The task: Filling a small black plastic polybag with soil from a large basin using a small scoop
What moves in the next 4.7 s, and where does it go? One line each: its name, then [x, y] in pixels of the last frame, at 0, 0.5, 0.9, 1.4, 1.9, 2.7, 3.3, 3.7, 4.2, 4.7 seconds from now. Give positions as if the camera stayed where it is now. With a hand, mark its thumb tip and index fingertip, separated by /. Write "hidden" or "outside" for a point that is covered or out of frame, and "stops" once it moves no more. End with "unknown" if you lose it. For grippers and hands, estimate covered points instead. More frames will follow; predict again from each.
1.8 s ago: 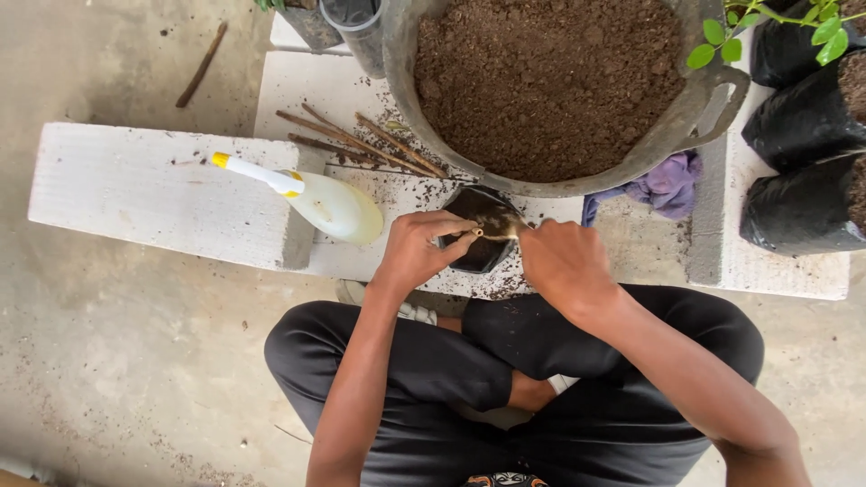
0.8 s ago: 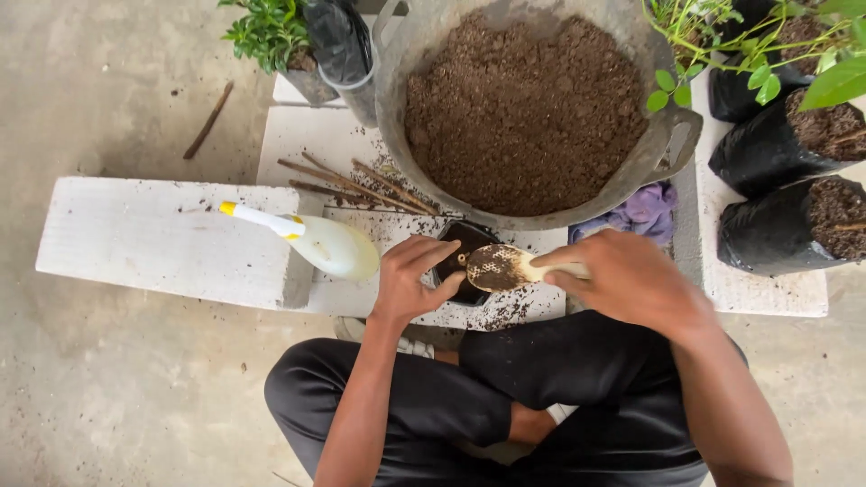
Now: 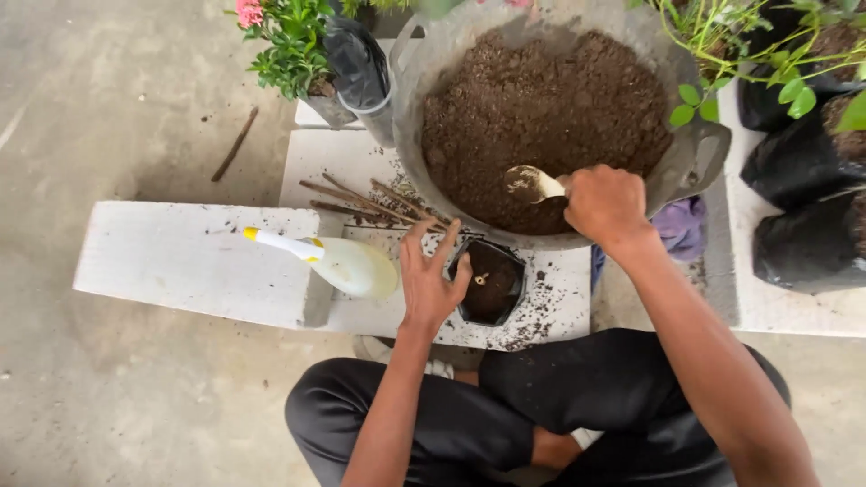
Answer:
small cream plastic scoop: [544, 185] [538, 201] [542, 183] [555, 183] [560, 286] [515, 296] [512, 288] [516, 287] [525, 275] [502, 298]
left hand: [464, 249]/[462, 218] [462, 252]/[460, 216] [458, 253]/[458, 220] [452, 253]/[459, 227] [446, 255]/[456, 235] [461, 271]/[452, 239] [455, 283]/[448, 295] [454, 279]/[447, 288] [459, 279]/[443, 288] [452, 272]/[455, 267]
right hand: [578, 194]/[588, 201] [557, 202]/[560, 193] [584, 188]/[574, 177] [608, 200]/[593, 182] [616, 286]/[605, 279] [549, 290]/[542, 288] [543, 289]/[536, 292] [545, 292]/[563, 304] [559, 286]/[572, 289] [542, 305]/[530, 308]

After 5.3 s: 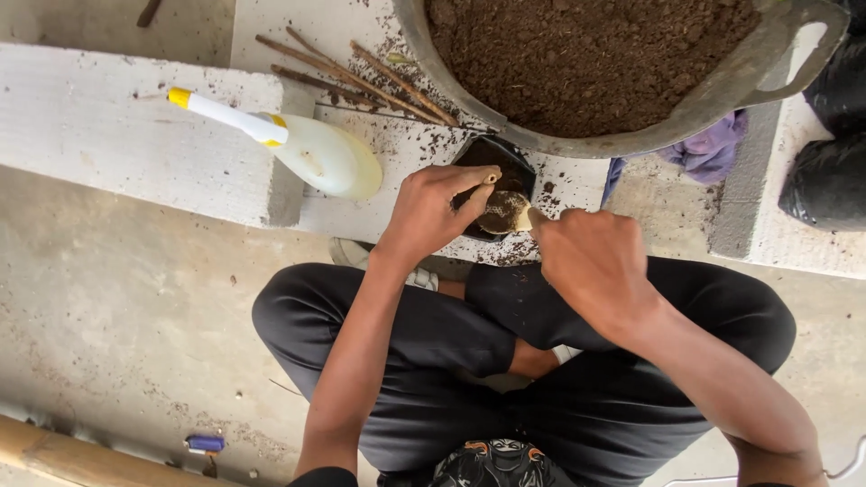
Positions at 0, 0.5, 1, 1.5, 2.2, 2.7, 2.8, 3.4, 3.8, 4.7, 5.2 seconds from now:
small cream plastic scoop: [521, 214] [560, 209] [575, 61] [547, 87] [593, 81] [571, 166] [566, 174] [530, 171] [525, 160] [518, 171] [529, 203]
left hand: [486, 186]/[496, 170] [481, 189]/[489, 154] [463, 145]/[471, 95] [465, 158]/[475, 99] [464, 171]/[476, 155] [479, 209]/[484, 186] [483, 214]/[483, 187] [480, 207]/[480, 196] stops
right hand: [559, 230]/[553, 244] [610, 228]/[602, 201] [635, 86]/[610, 59] [597, 88]/[577, 82] [646, 101]/[643, 76] [628, 183]/[623, 154] [623, 192]/[617, 162] [567, 196]/[566, 177] [572, 190]/[555, 176] [564, 194]/[557, 212] [575, 215]/[567, 226]

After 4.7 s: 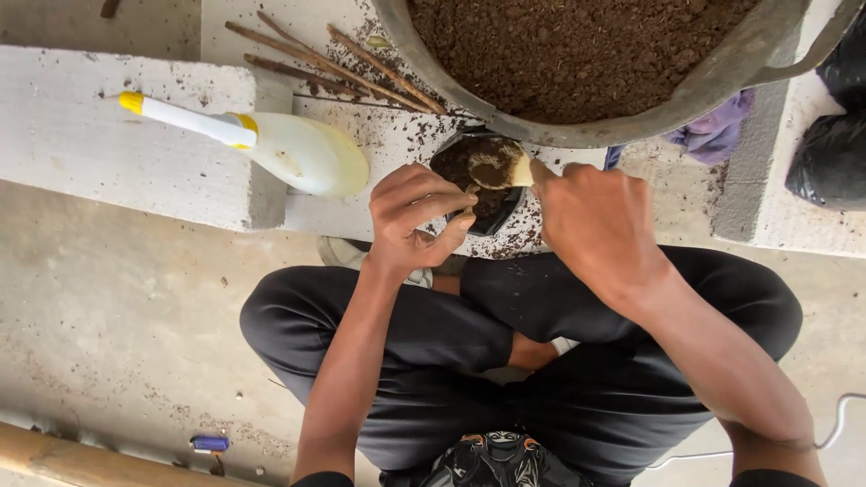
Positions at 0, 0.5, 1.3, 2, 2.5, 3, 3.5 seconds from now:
small cream plastic scoop: [516, 166] [528, 201] [503, 167] [552, 215] outside outside outside
left hand: [472, 211]/[480, 201] [472, 207]/[477, 198] [470, 213]/[479, 201] [462, 192]/[471, 167] [474, 133]/[463, 87] [469, 132]/[456, 89] [476, 129]/[465, 93]
right hand: [565, 192]/[558, 210] [577, 215]/[568, 224] [557, 196]/[531, 182] [620, 229]/[587, 210] outside outside outside

